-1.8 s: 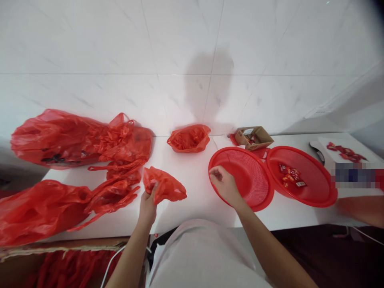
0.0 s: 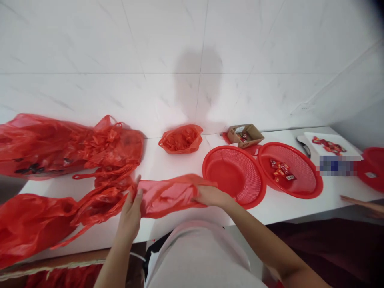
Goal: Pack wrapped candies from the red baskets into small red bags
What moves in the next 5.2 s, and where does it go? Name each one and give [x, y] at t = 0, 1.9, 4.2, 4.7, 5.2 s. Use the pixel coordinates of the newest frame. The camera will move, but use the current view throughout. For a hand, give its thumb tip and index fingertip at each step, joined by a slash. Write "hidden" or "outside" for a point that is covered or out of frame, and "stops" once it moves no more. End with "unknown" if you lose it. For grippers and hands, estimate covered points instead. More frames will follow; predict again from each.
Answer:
small red plastic bag: [170, 197] [166, 216] [174, 204] stops
red plastic basket: [289, 170] [188, 174] [235, 184] stops
left hand: [142, 188]/[139, 178] [154, 201]/[143, 190] [163, 205]/[145, 194] [160, 202]/[144, 192] [158, 204]/[142, 193]
right hand: [192, 195]/[193, 194] [195, 214]/[186, 207] [187, 185]/[187, 186] [187, 181]/[183, 182] unknown

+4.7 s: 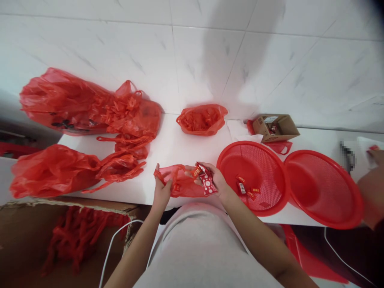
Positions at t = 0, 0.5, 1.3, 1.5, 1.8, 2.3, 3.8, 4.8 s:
small red plastic bag: [180, 182] [182, 182] [180, 180] [179, 181] [183, 180] [183, 181] [192, 183] [188, 185]
handful of red patterned candies: [205, 179] [204, 179] [203, 178] [201, 179] [193, 187] [198, 185] [186, 182] [186, 182]
handful of red and white candies: [242, 186] [242, 186] [242, 186] [242, 186] [242, 186] [242, 186] [242, 180] [205, 180]

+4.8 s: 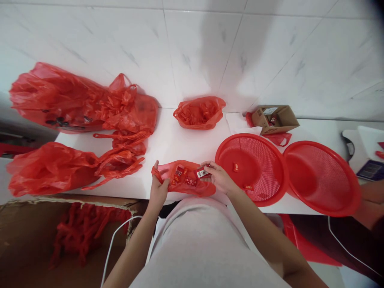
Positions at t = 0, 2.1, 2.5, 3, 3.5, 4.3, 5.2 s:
small red plastic bag: [186, 178] [187, 178] [189, 177] [186, 179] [182, 182] [183, 178] [178, 198]
handful of red patterned candies: [185, 178] [185, 178] [185, 178] [180, 179] [177, 182] hidden hidden
handful of red and white candies: [203, 173] [188, 182] [188, 182] [187, 183] [186, 186] hidden hidden
left hand: [170, 178]/[157, 162] [167, 176]/[157, 160] [169, 174]/[158, 160] [166, 178]/[164, 169] [154, 193]/[154, 193] [156, 182]/[157, 178] [187, 187]/[189, 196]

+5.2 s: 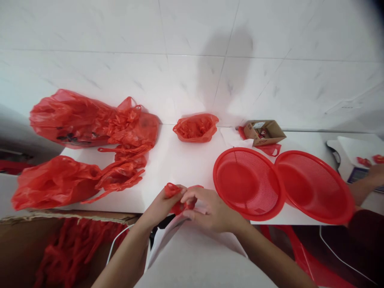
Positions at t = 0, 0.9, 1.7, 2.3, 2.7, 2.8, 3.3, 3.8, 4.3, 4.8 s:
small red plastic bag: [179, 200] [184, 194] [147, 190] [166, 199] [165, 191] [164, 189] [161, 189] [160, 188] [171, 177] [179, 188]
left hand: [187, 190]/[188, 200] [177, 193]/[187, 187] [137, 202]/[139, 204] [146, 196]/[157, 201] [133, 184]/[145, 188] [130, 183]/[142, 186] [134, 179]/[140, 180] [140, 177]/[141, 177] [161, 176]/[169, 182] [176, 189]/[169, 178]
right hand: [187, 207]/[184, 201] [191, 183]/[195, 193] [231, 164]/[237, 170] [176, 191]/[177, 198] [173, 207]/[176, 200] [175, 203]/[176, 198] [168, 198]/[173, 208] [169, 186]/[176, 202] [179, 186]/[183, 172] [188, 187]/[183, 187]

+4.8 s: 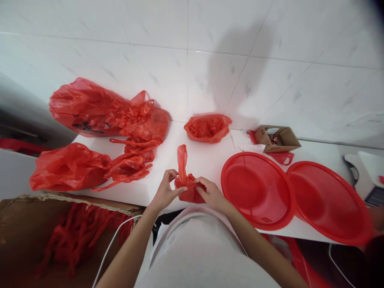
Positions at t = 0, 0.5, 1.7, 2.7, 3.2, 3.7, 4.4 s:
small red plastic bag: [188, 187] [192, 194] [191, 197] [191, 194] [195, 189] [117, 212] [97, 264]
left hand: [185, 188]/[179, 176] [187, 189]/[188, 191] [185, 193]/[186, 194] [183, 192]/[185, 189] [193, 189]/[193, 184] [113, 208]/[121, 206] [90, 264]/[88, 266]
right hand: [198, 187]/[192, 187] [204, 182]/[201, 180] [195, 190]/[196, 192] [196, 186]/[197, 190] [197, 183]/[194, 178] unknown

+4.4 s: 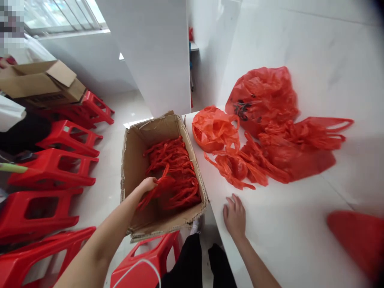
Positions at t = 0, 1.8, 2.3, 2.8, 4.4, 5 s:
small red plastic bag: [161, 187] hidden [166, 177] hidden hidden hidden
empty red plastic bag: [231, 168] [217, 167] [238, 150] stops
left hand: [160, 183]/[158, 181] [205, 155]/[207, 156] [162, 178]/[162, 177] [163, 169]/[165, 165] unknown

